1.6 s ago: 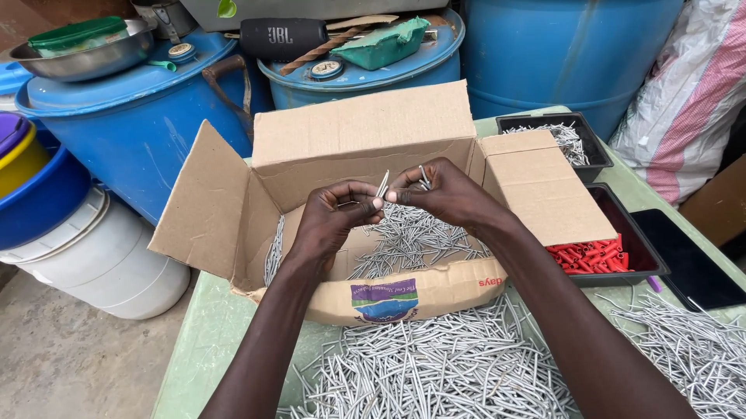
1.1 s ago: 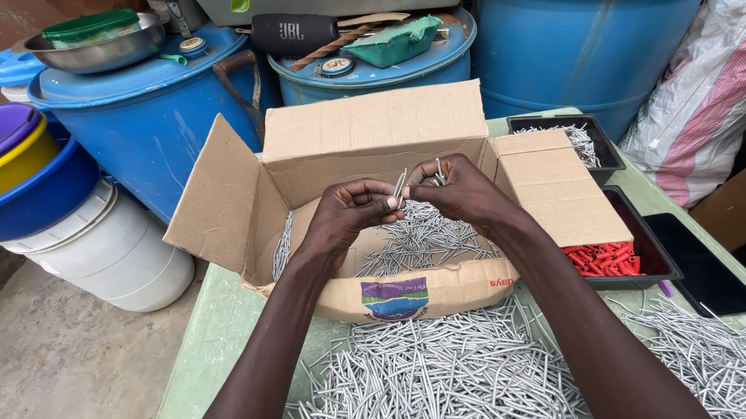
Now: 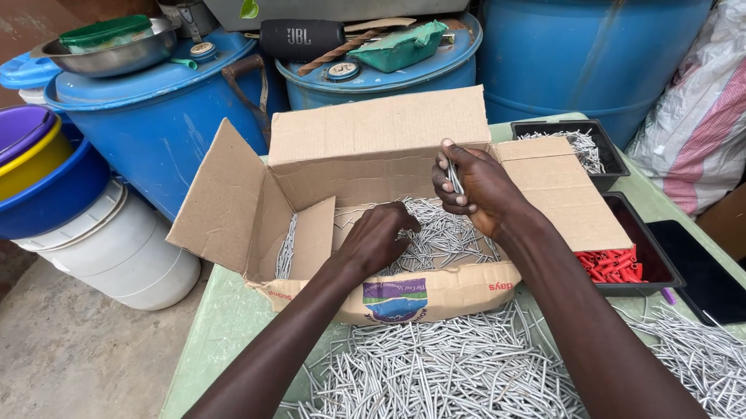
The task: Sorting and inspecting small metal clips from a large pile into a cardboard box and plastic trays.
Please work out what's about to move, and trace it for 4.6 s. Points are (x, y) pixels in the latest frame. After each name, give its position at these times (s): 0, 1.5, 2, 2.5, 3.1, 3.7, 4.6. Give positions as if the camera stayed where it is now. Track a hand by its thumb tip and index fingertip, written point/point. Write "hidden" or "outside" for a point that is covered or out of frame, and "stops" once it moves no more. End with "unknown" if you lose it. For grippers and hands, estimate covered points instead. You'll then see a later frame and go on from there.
bunch of thin metal clips: (455, 180) (440, 169) (437, 176) (438, 174) (439, 166) (428, 173) (432, 171)
few thin metal clips: hidden (398, 198) (399, 196) (399, 191) (380, 183) (397, 198) hidden
left hand: (408, 240)/(418, 231) (402, 203)/(402, 197) (402, 201)/(404, 195) (404, 199)/(405, 194) (385, 189)/(389, 182) (398, 195)/(405, 190) (339, 166)/(349, 155)
right hand: (439, 142)/(440, 163) (421, 170)/(419, 188) (409, 187)/(406, 190) (407, 187)/(406, 188) (416, 164)/(413, 173) (396, 170)/(394, 177) (427, 148)/(421, 167)

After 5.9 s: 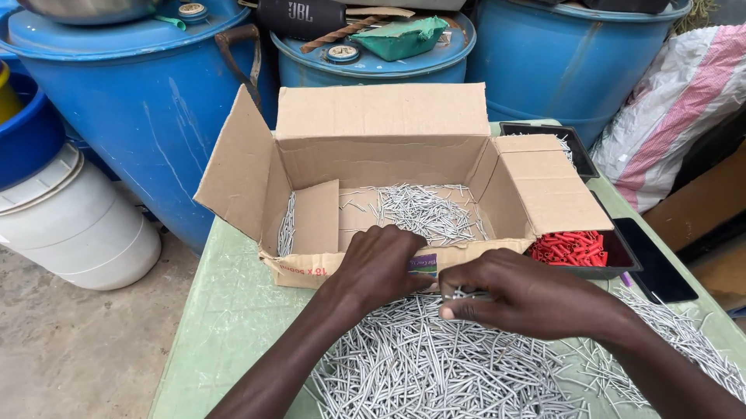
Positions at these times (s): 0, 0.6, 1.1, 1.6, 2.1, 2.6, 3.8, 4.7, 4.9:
bunch of thin metal clips: hidden hidden hidden hidden (428, 205) (437, 188) (445, 195) (455, 179) (448, 172)
left hand: (430, 282)/(421, 260) (434, 291)/(422, 285) (424, 286)/(423, 285) (431, 291)/(423, 285) (433, 292)/(423, 280) (437, 292)/(422, 282) (434, 292)/(418, 283) (429, 278)/(414, 277) (417, 192)/(418, 196)
right hand: (444, 306)/(452, 317) (461, 207)/(456, 183) (433, 226)/(427, 200) (442, 204)/(429, 199) (427, 220)/(430, 215) (430, 188)/(425, 199) (448, 215)/(451, 205) (441, 178)/(443, 190) (442, 176)/(447, 182)

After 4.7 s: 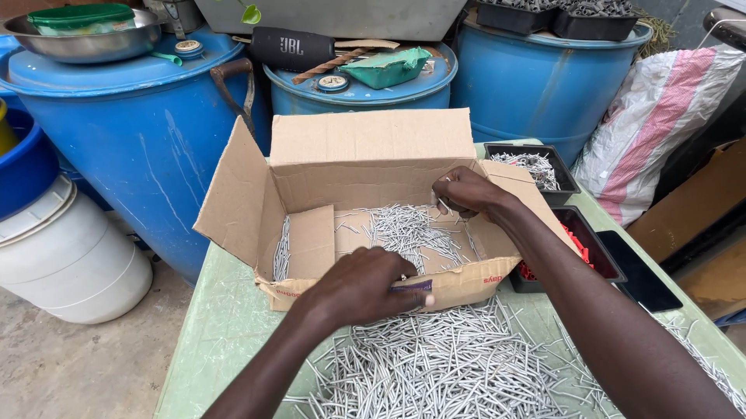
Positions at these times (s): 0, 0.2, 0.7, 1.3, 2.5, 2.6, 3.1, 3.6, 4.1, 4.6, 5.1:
bunch of thin metal clips: (444, 200) (437, 193) (433, 226) (441, 204) (443, 184) (447, 184) (435, 182) (447, 173) (431, 184) stops
left hand: (421, 298)/(408, 297) (408, 214)/(409, 218) (418, 229)/(418, 230) (418, 252)/(423, 238) (422, 212)/(423, 206) (424, 203)/(421, 197) (424, 193)/(417, 188) (422, 191)/(415, 184) (415, 181)/(406, 173) (409, 190)/(414, 175) (409, 188)/(412, 167)
right hand: (430, 200)/(433, 211) (432, 198)/(436, 204) (437, 242)/(436, 230) (446, 206)/(447, 208) (442, 181)/(436, 191) (445, 178)/(442, 187) (421, 188)/(421, 188) (439, 157)/(436, 160) (412, 184)/(417, 194) (425, 187)/(421, 201) (426, 187)/(427, 205)

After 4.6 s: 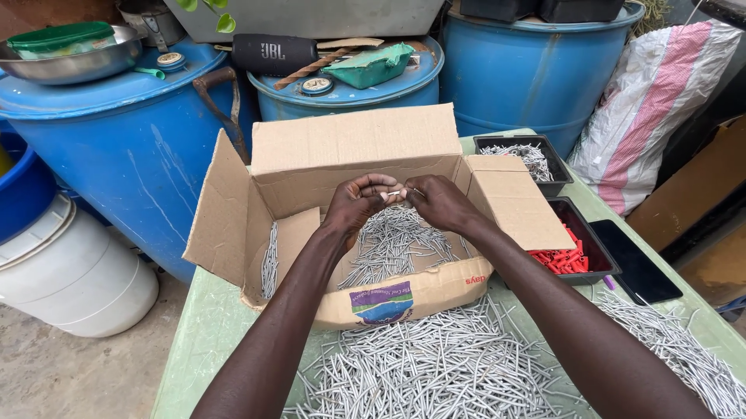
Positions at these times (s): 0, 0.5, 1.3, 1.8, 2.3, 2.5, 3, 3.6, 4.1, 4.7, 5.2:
bunch of thin metal clips: (409, 192) (407, 193) (415, 204) (401, 218) (396, 222) (405, 212) (394, 193) (396, 189) (397, 193) (398, 211) (424, 193)
left hand: (391, 197)/(396, 181) (390, 195)/(392, 174) (397, 232)/(401, 229) (373, 203)/(375, 200) (374, 208)/(375, 204) (371, 204)/(373, 202) (374, 189)/(374, 177) (397, 195)/(395, 189) (391, 189)/(389, 190) (396, 198)/(397, 200) (368, 172)/(387, 171)
right hand: (408, 193)/(405, 207) (407, 193)/(408, 212) (418, 213)/(416, 215) (408, 226)/(399, 220) (400, 235)/(399, 225) (399, 220)/(403, 215) (390, 200)/(388, 201) (394, 196)/(397, 197) (392, 200)/(390, 206) (397, 182)/(386, 210) (410, 167)/(417, 194)

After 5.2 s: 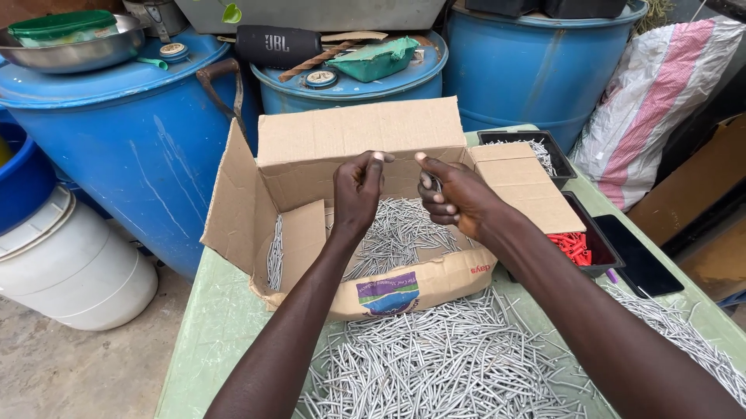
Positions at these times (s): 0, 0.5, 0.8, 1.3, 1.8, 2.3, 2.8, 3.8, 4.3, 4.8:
left hand: (378, 161)/(397, 160) (423, 237)/(414, 223) (413, 238)/(413, 214) (385, 226)/(385, 206) (376, 217)/(376, 209) (359, 209)/(364, 199) (356, 210)/(366, 211) (369, 223)/(378, 219) (392, 209)/(396, 205) (399, 190)/(404, 193)
right hand: (421, 157)/(428, 183) (460, 342)/(456, 322) (447, 239)/(439, 215) (413, 235)/(407, 205) (426, 269)/(428, 283) (408, 218)/(382, 228) (418, 202)/(412, 197) (408, 183)/(411, 186) (416, 186)/(410, 189) (416, 175)/(412, 179)

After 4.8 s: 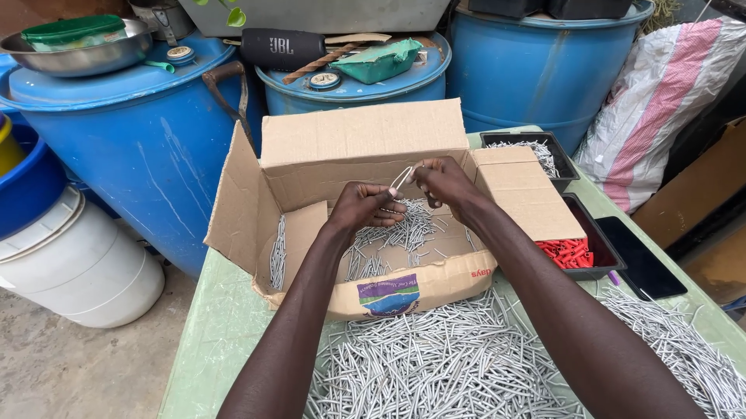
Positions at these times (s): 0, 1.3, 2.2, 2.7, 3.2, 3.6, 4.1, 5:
bunch of thin metal clips: (415, 175) (407, 221) (405, 194) (403, 188) (404, 188) (425, 155) (456, 175) (462, 186)
left hand: (397, 192)/(403, 195) (388, 234)/(388, 230) (379, 200)/(380, 197) (396, 184)/(393, 184) (399, 183)/(396, 182) (391, 181)/(391, 180) (411, 241)/(415, 231) (403, 218)/(402, 203)
right hand: (414, 177)/(410, 181) (405, 237)/(400, 225) (399, 207)/(395, 206) (398, 185)/(398, 190) (389, 169)/(394, 186) (422, 132)/(421, 149) (454, 155)/(451, 172) (464, 173)/(457, 189)

